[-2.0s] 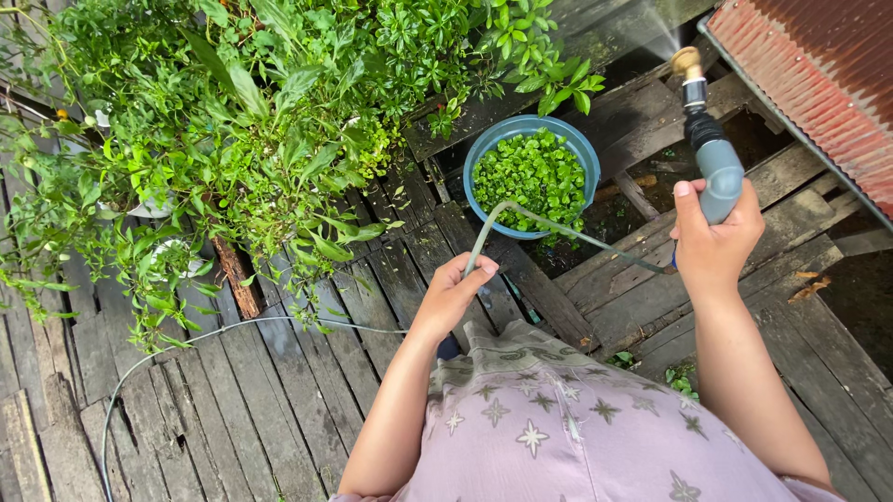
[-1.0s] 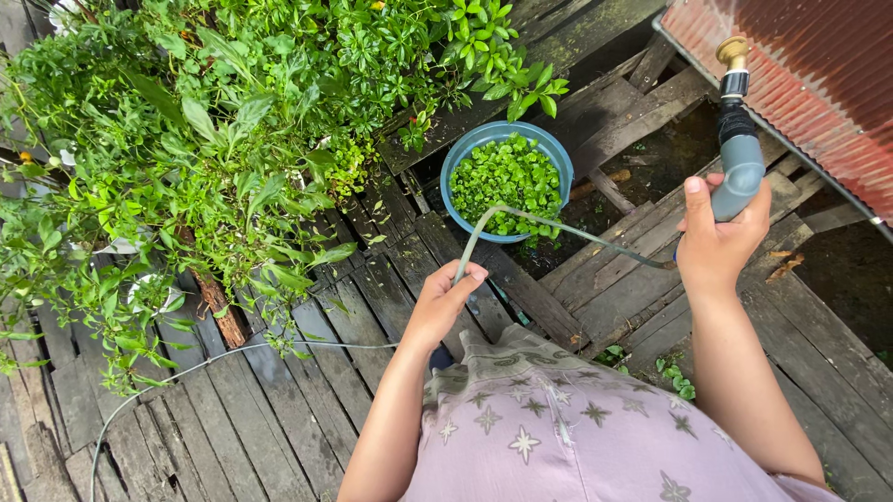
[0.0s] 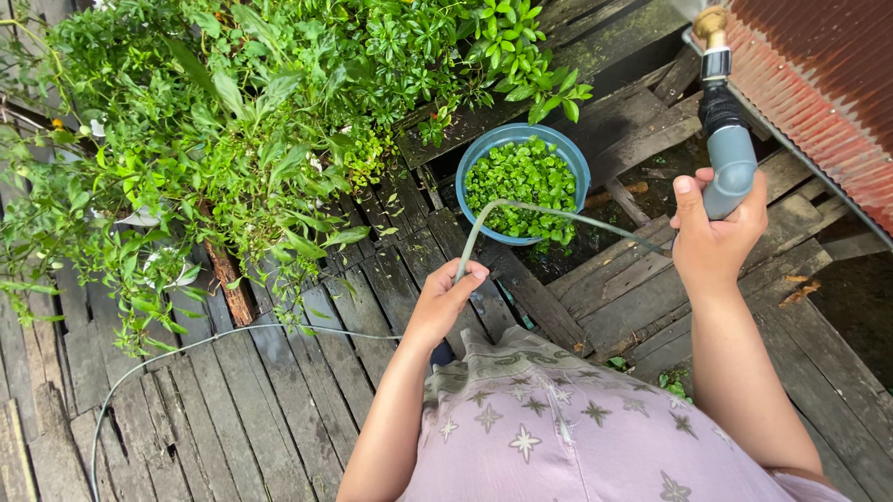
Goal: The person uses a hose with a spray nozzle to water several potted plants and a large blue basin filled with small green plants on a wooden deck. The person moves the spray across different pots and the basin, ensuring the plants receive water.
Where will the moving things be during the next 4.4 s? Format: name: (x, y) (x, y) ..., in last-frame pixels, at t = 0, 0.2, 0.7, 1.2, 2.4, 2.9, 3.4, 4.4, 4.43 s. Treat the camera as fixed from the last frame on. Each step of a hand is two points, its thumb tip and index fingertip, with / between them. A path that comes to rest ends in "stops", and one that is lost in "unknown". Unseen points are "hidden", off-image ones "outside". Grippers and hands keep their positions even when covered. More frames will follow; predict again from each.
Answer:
grey spray nozzle with brass tip: (727, 132) (706, 125) (684, 114) (637, 126) (617, 223) (641, 242) (683, 191) (673, 186) (671, 186)
thin grey-green hose: (481, 216) (475, 216) (461, 219) (461, 220) (475, 261) (511, 249) (556, 215) (586, 202) (585, 202)
left hand: (479, 273)/(483, 275) (474, 275)/(478, 276) (465, 277)/(469, 279) (466, 278)/(471, 280) (475, 291)/(478, 293) (509, 278)/(508, 278) (537, 239)/(547, 242) (565, 222)/(577, 225) (565, 221)/(577, 225)
right hand: (682, 178)/(707, 179) (663, 173)/(689, 177) (645, 163)/(670, 163) (615, 181)/(637, 174) (605, 247)/(619, 254) (625, 263)/(641, 267) (677, 211)/(686, 222) (672, 211)/(680, 213) (671, 212)/(679, 212)

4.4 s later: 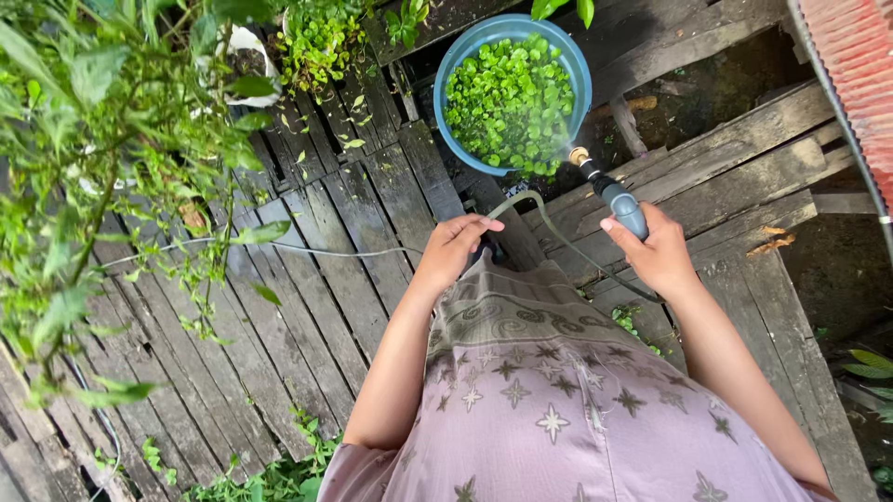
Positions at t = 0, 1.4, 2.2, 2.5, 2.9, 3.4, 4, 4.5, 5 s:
grey spray nozzle with brass tip: (613, 192) (729, 106) (728, 90) (738, 49) (742, 26) (709, 46) outside (745, 19) (725, 48)
thin grey-green hose: (509, 202) (615, 157) (642, 143) (676, 118) (680, 116) (682, 111) (657, 110) (661, 107) (666, 105)
left hand: (482, 224)/(498, 227) (596, 181)/(605, 188) (628, 164)/(631, 176) (666, 142)/(663, 155) (677, 135)/(671, 151) (684, 131)/(686, 148) (660, 140)/(653, 147) (647, 137)/(651, 141) (650, 135)/(655, 140)
right hand: (605, 225)/(617, 224) (728, 129)/(741, 129) (734, 115)/(741, 111) (750, 81)/(759, 74) (755, 52)/(761, 50) (728, 69)/(733, 68) (763, 13)/(768, 20) (756, 37)/(763, 43) (759, 42)/(745, 71)

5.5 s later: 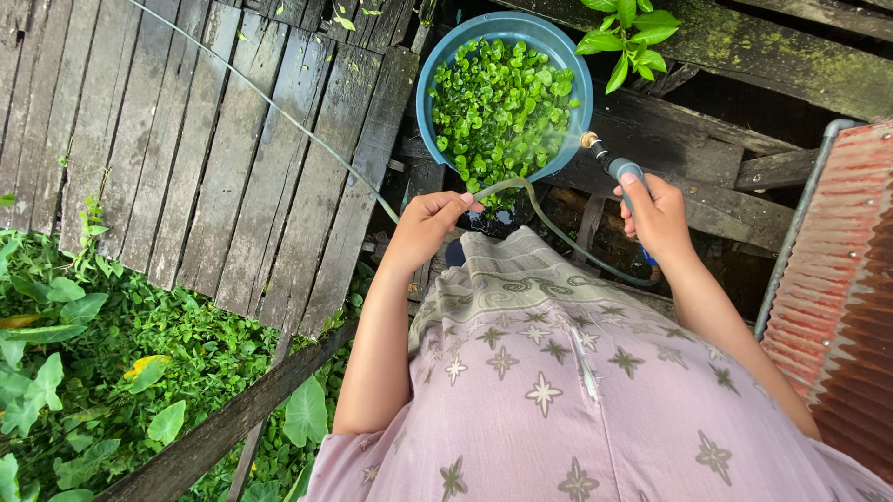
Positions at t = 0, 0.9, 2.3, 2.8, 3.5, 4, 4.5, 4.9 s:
grey spray nozzle with brass tip: (618, 167) (609, 167) (602, 173) (630, 140) (684, 117) (659, 124) (685, 112) (688, 109)
thin grey-green hose: (498, 187) (499, 187) (492, 190) (492, 178) (487, 159) stops
right hand: (627, 176)/(617, 195) (626, 175)/(610, 192) (606, 182)/(609, 199) (636, 165)/(626, 171) (684, 151)/(666, 141) (661, 161)/(648, 149) (681, 153)/(667, 140) (683, 149)/(670, 140)

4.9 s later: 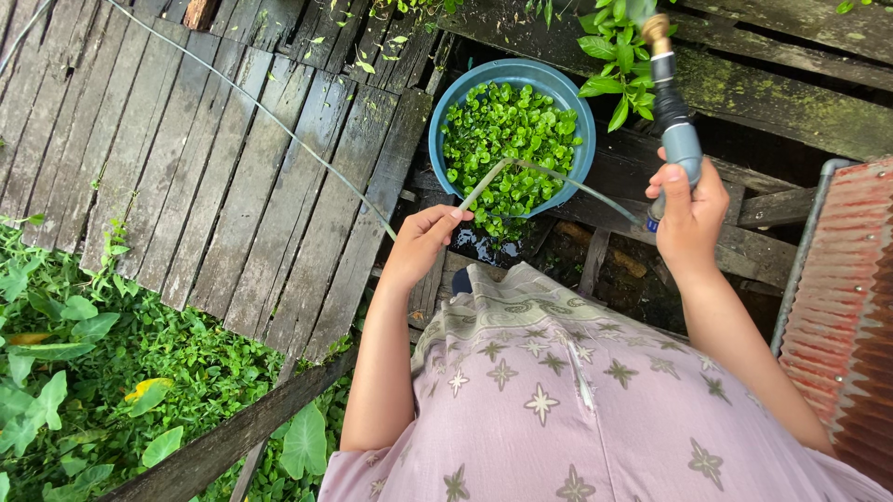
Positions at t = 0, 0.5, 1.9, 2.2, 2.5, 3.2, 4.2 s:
grey spray nozzle with brass tip: (677, 131) (640, 139) (676, 133) (647, 142) (674, 134) (674, 125) (674, 133)
right hand: (673, 167)/(662, 161) (638, 180)/(635, 168) (675, 170)/(662, 166) (650, 181)/(642, 171) (673, 171)/(661, 163) (674, 163)/(661, 159) (674, 164)/(661, 166)

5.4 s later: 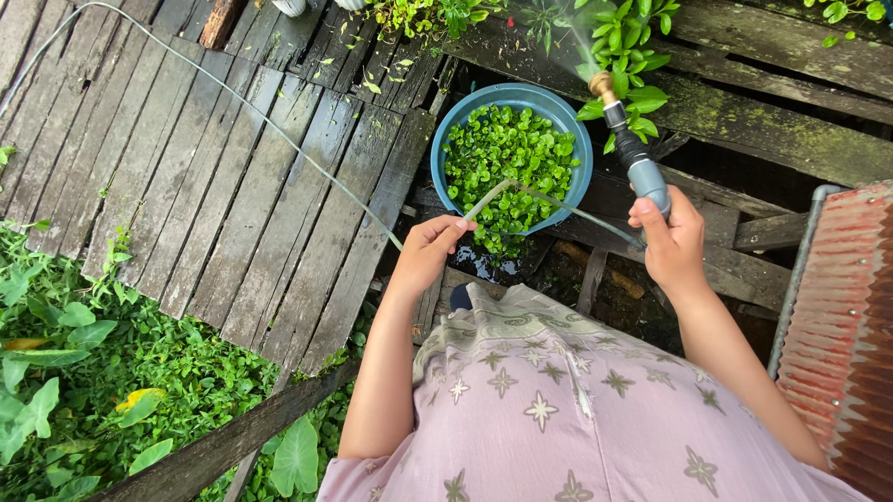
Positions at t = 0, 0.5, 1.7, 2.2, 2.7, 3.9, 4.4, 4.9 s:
grey spray nozzle with brass tip: (639, 165) (668, 155) (645, 154) (618, 169) (638, 142) (706, 170) (682, 190) (659, 183)
thin grey-green hose: (493, 192) (494, 190) (481, 193) (476, 194) (468, 199) (489, 196) (491, 201) (485, 203)
left hand: (462, 224)/(474, 228) (462, 226)/(473, 229) (454, 233)/(467, 236) (452, 234)/(465, 237) (444, 244)/(458, 246) (451, 241)/(466, 247) stops
right hand: (641, 201)/(635, 190) (663, 193)/(657, 183) (657, 203)/(642, 183) (632, 216)/(623, 200) (650, 186)/(629, 167) (694, 223)/(684, 197) (673, 247)/(666, 233) (648, 241)/(646, 232)

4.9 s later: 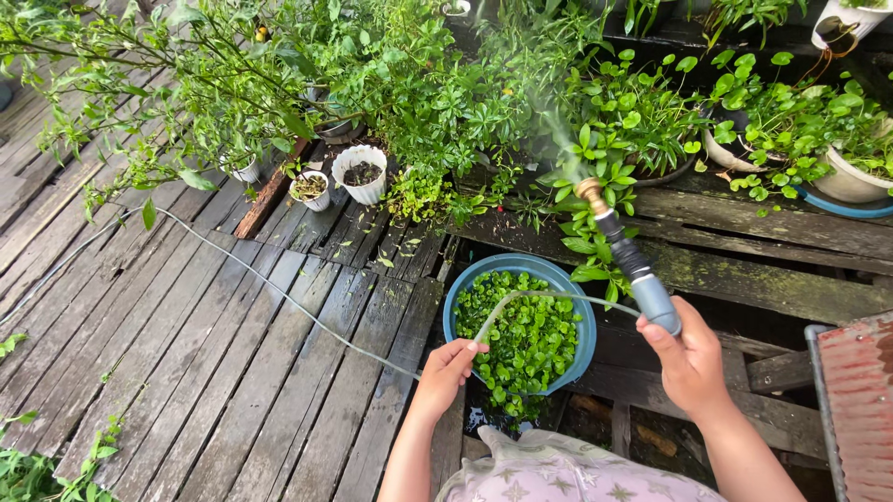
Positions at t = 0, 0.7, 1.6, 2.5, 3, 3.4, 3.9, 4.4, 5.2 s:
grey spray nozzle with brass tip: (643, 279) (658, 259) (590, 323) (715, 349) (826, 356) (840, 352) (844, 325) (850, 321) (877, 266)
thin grey-green hose: (498, 308) (492, 289) (481, 328) (524, 335) (569, 337) (594, 345) (587, 314) (630, 286) (683, 257)
left hand: (473, 347)/(486, 352) (466, 346)/(480, 351) (450, 358)/(454, 373) (491, 366)/(487, 382) (537, 370)/(531, 385) (565, 377)/(554, 394) (556, 346)/(544, 359) (603, 307)/(589, 319) (657, 279)/(646, 292)
right hand: (647, 327)/(644, 320) (658, 315)/(653, 292) (588, 363)/(597, 361) (708, 384)/(700, 372) (823, 393)/(801, 374) (839, 388)/(808, 383) (839, 356)/(814, 348) (844, 338)/(823, 336) (855, 273)/(847, 284)

